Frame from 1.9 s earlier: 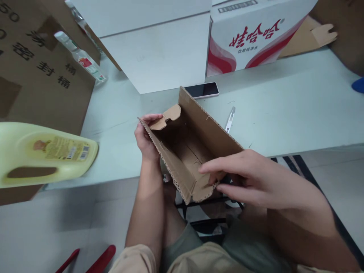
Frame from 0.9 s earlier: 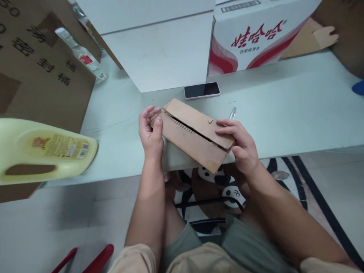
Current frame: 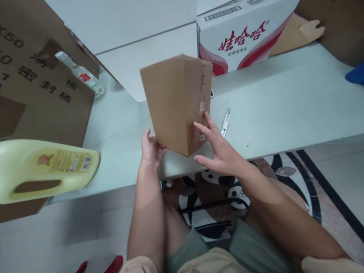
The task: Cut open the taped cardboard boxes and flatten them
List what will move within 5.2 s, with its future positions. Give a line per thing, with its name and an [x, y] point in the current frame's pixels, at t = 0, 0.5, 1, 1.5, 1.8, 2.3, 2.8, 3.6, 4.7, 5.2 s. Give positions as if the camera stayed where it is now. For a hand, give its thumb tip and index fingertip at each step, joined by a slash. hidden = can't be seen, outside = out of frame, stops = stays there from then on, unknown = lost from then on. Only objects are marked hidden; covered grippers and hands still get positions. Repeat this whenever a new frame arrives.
small taped cardboard box: [177, 105] [184, 126] [182, 126] [182, 125] [182, 125] [182, 125] [182, 124] [185, 125] [162, 125] [190, 128]
white utility knife: [225, 124] [225, 124] [225, 124] [227, 125] [229, 117] [227, 154] [226, 157] [225, 157] [229, 118] [226, 123]
left hand: [149, 127]/[165, 135] [167, 135]/[167, 133] [188, 161]/[192, 146] [186, 156]/[188, 145] [187, 156]/[188, 145] [186, 157]/[188, 145] [187, 156]/[188, 145] [186, 156]/[188, 147] [138, 142]/[122, 139] unknown
right hand: [193, 159]/[190, 125] [205, 143]/[202, 140] [201, 151]/[197, 142] [220, 136]/[220, 132] [220, 127]/[223, 120] [223, 154]/[217, 158] [223, 152]/[217, 162] [222, 149]/[218, 163] [214, 138]/[213, 134] [208, 139]/[205, 130]

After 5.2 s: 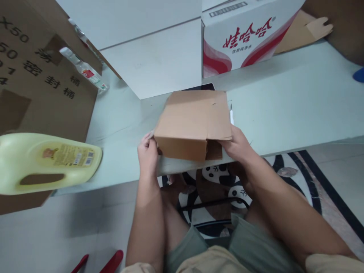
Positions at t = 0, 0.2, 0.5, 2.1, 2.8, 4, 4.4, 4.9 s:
small taped cardboard box: [192, 125] [192, 123] [194, 120] [187, 136] [178, 118] [297, 34] stops
right hand: [210, 135]/[207, 127] [213, 141]/[208, 132] [217, 126]/[221, 118] [234, 118]/[233, 124] [218, 125]/[221, 130] [259, 114]/[264, 110] [255, 123]/[264, 111] [252, 122]/[256, 124]

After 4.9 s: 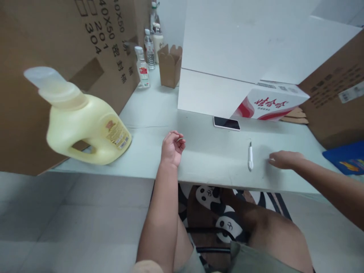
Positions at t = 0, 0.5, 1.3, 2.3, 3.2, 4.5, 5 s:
small taped cardboard box: [169, 67] [169, 67] [169, 67] [161, 68] [213, 150] [199, 131] [225, 130]
left hand: [179, 136]/[176, 134] [175, 134]/[167, 135] [171, 136]/[166, 136] [148, 129]/[148, 134] [174, 127]/[179, 124] [179, 131]/[180, 130] [207, 142]/[208, 154]
right hand: [269, 158]/[270, 161] [224, 137]/[223, 130] [221, 137]/[221, 134] [148, 52]/[154, 71] [245, 159]/[255, 139] [246, 155]/[234, 150] [249, 169]/[258, 147]

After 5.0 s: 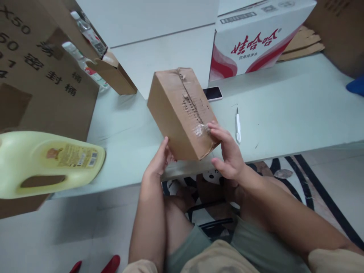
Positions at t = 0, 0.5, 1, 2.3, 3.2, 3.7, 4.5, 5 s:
small taped cardboard box: [183, 114] [198, 121] [177, 127] hidden hidden hidden hidden hidden
white utility knife: [238, 126] [238, 126] [238, 126] [246, 149] [230, 147] [228, 150] [254, 160] [240, 156]
left hand: [168, 136]/[179, 146] [185, 139]/[187, 149] [191, 155]/[194, 137] [195, 149]/[201, 135] [195, 148]/[202, 136] [196, 148]/[202, 137] [197, 148]/[206, 139] [209, 159]/[192, 130]
right hand: [209, 160]/[209, 131] [218, 145]/[215, 134] [211, 148]/[208, 142] [233, 147]/[229, 141] [222, 146]/[214, 143] [224, 148]/[216, 146] [241, 150]/[231, 155] [245, 172]/[231, 152]

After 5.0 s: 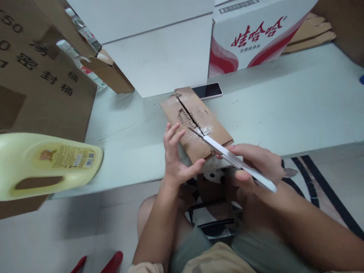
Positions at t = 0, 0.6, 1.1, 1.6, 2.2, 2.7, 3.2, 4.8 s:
small taped cardboard box: [195, 125] [169, 114] [178, 114] [179, 117] [188, 119] [183, 135] [182, 142] outside
white utility knife: [236, 160] [223, 130] [221, 136] stops
left hand: [205, 162]/[186, 131] [144, 139]/[130, 137] [146, 141]/[139, 133] [149, 135]/[146, 123] [141, 142]/[140, 129] unknown
right hand: [242, 179]/[226, 155] [209, 145]/[213, 132] [198, 149]/[200, 130] [199, 153]/[206, 117] [220, 131]/[226, 110] [231, 127]/[227, 120] [226, 125]/[225, 116] outside

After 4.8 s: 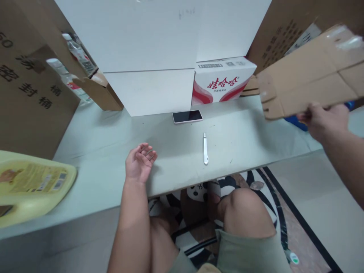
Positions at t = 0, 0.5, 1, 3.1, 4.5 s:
small taped cardboard box: [310, 74] [253, 86] stops
small taped cardboard box: [101, 93] [101, 93] [101, 93] [161, 154] [171, 154]
left hand: [141, 146]/[144, 145] [132, 146]/[136, 145] [109, 153]/[114, 152] unknown
right hand: [307, 105]/[312, 106] [240, 134]/[241, 133] [162, 130]/[159, 128] [208, 152]/[203, 156] [201, 143]/[193, 146]

